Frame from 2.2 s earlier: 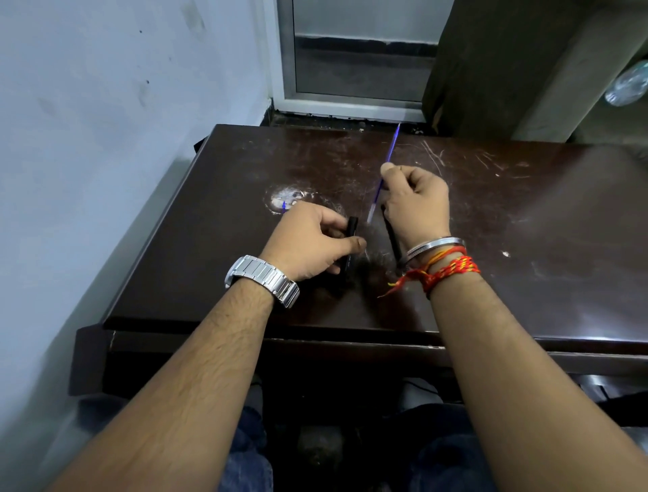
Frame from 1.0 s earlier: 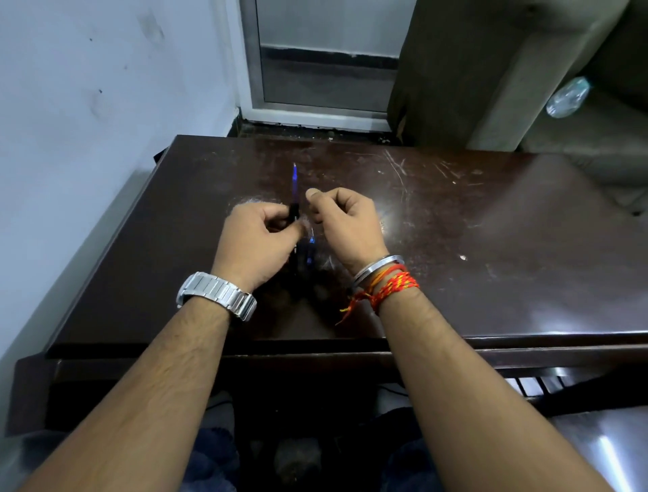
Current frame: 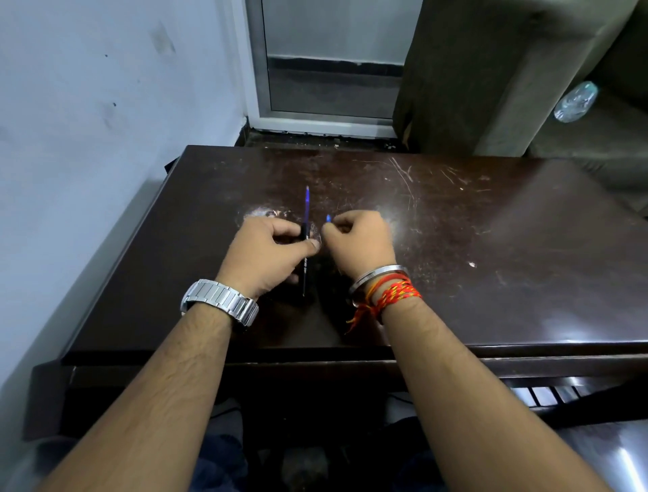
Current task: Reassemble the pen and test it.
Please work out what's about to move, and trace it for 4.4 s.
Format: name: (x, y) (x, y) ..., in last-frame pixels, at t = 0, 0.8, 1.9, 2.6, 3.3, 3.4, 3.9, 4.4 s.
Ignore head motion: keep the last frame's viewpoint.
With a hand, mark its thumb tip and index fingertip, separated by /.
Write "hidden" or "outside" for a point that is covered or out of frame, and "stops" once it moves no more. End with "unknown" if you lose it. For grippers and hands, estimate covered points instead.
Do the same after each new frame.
black pen barrel: (305, 262) (314, 280) (309, 268) (309, 261) (312, 260) (317, 256) stops
blue ink refill: (307, 207) (326, 229) hidden hidden hidden hidden hidden hidden
black pen grip with blue tip: (328, 221) (335, 199) (319, 212) (314, 207) (317, 205) (320, 203) stops
left hand: (318, 244)/(311, 236) (331, 267)/(331, 268) (323, 250)/(327, 251) (323, 247)/(319, 247) (328, 246)/(320, 240) (326, 242)/(322, 235) (326, 236)/(318, 227) (319, 240)/(313, 227)
right hand: (326, 225)/(326, 239) (336, 200)/(333, 207) (323, 214)/(315, 218) (314, 219)/(317, 210) (320, 216)/(314, 209) (324, 215)/(317, 209) (325, 212)/(318, 206) (323, 211)/(318, 204)

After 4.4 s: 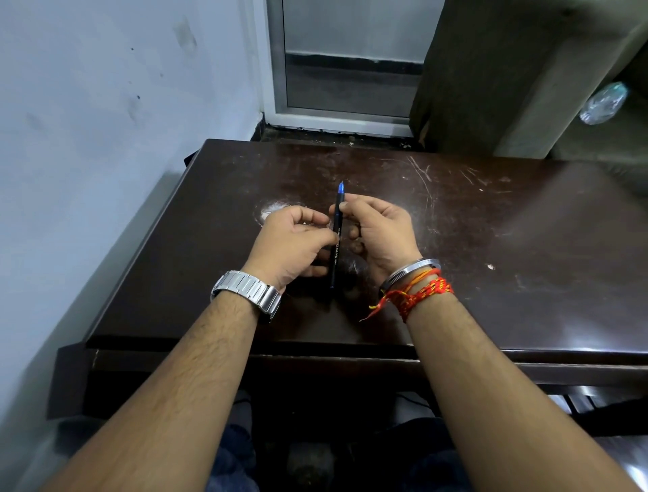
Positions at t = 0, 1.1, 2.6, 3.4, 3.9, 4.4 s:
left hand: (337, 237)/(331, 223) (338, 242)/(343, 234) (337, 244)/(345, 235) (339, 246)/(342, 236) (340, 243)/(337, 235) (340, 239)/(343, 237)
right hand: (342, 208)/(337, 201) (328, 206)/(338, 207) (330, 205)/(328, 209) (330, 207)/(336, 206) (329, 209)/(330, 210) (330, 207)/(326, 215)

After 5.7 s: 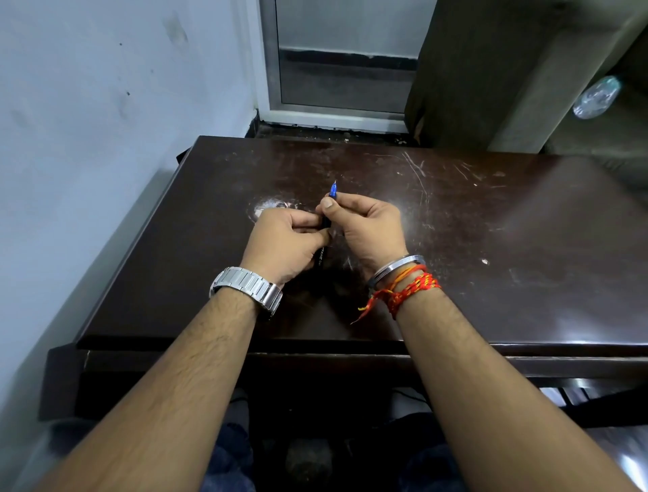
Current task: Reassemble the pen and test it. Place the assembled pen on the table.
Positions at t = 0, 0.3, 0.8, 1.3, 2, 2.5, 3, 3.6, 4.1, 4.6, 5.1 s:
black pen barrel: (323, 249) (322, 250) (284, 222) (270, 210) (305, 242) (319, 251) (316, 254) (317, 260) (308, 231) (400, 236) (391, 247)
black pen grip with blue tip: (332, 195) (332, 196) (288, 176) (272, 178) (319, 190) (339, 207) hidden hidden hidden hidden hidden
black pen cap with blue clip: hidden hidden (311, 249) (315, 246) (367, 186) (364, 181) (336, 204) (331, 216) (314, 178) (397, 198) (386, 223)
left hand: (334, 232)/(334, 222) (335, 233)/(334, 225) (296, 212)/(296, 206) (276, 207)/(291, 210) (320, 227)/(321, 223) (335, 243)/(336, 234) (334, 239)/(339, 235) (334, 242)/(336, 240) (327, 217)/(317, 214) (311, 209)/(306, 216) (272, 222)/(274, 225)
right hand: (324, 205)/(322, 205) (323, 206)/(326, 201) (348, 185)/(340, 201) (298, 246)/(301, 236) (350, 190)/(348, 188) (354, 174)/(355, 176) (342, 185)/(332, 175) (336, 190)/(330, 182) (305, 240)/(310, 241) (391, 235)/(398, 240) (381, 245)/(398, 252)

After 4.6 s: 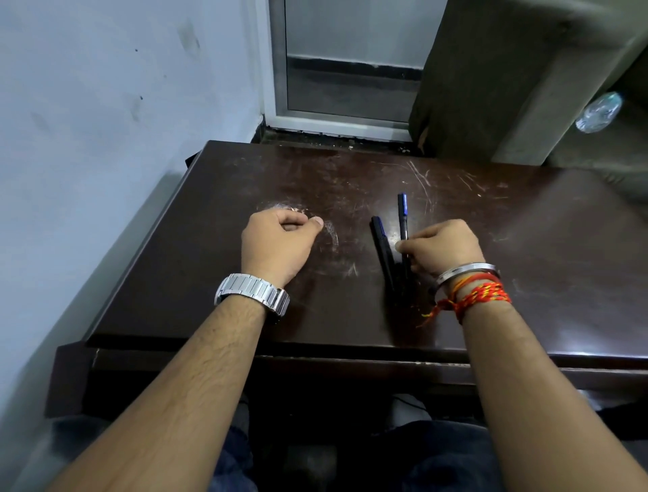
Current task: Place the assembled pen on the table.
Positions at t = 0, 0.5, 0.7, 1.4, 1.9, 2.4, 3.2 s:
black pen barrel: (405, 243) (396, 255) (396, 254) (383, 243) (378, 244) (372, 245) (374, 258)
black pen cap with blue clip: (403, 207) (392, 230) (392, 231) (380, 227) (376, 230) stops
capped black pen: (384, 254) (384, 254) (383, 252) (373, 243) (367, 244) (363, 244) (365, 256)
pair of spare blue refills: (284, 261) (284, 261) (282, 251) (282, 236) (283, 236) (291, 248) (289, 250)
left hand: (319, 215)/(314, 221) (281, 227)/(282, 230) (285, 242)/(278, 245) (284, 243)/(280, 245) (288, 241)/(288, 243) (297, 244)/(296, 248) (302, 244)/(294, 247)
right hand: (396, 243)/(403, 248) (386, 252)/(402, 259) (379, 250)/(398, 254) (368, 245)/(376, 239) (362, 247)/(369, 243) (356, 245)/(364, 241) (390, 220)/(383, 233)

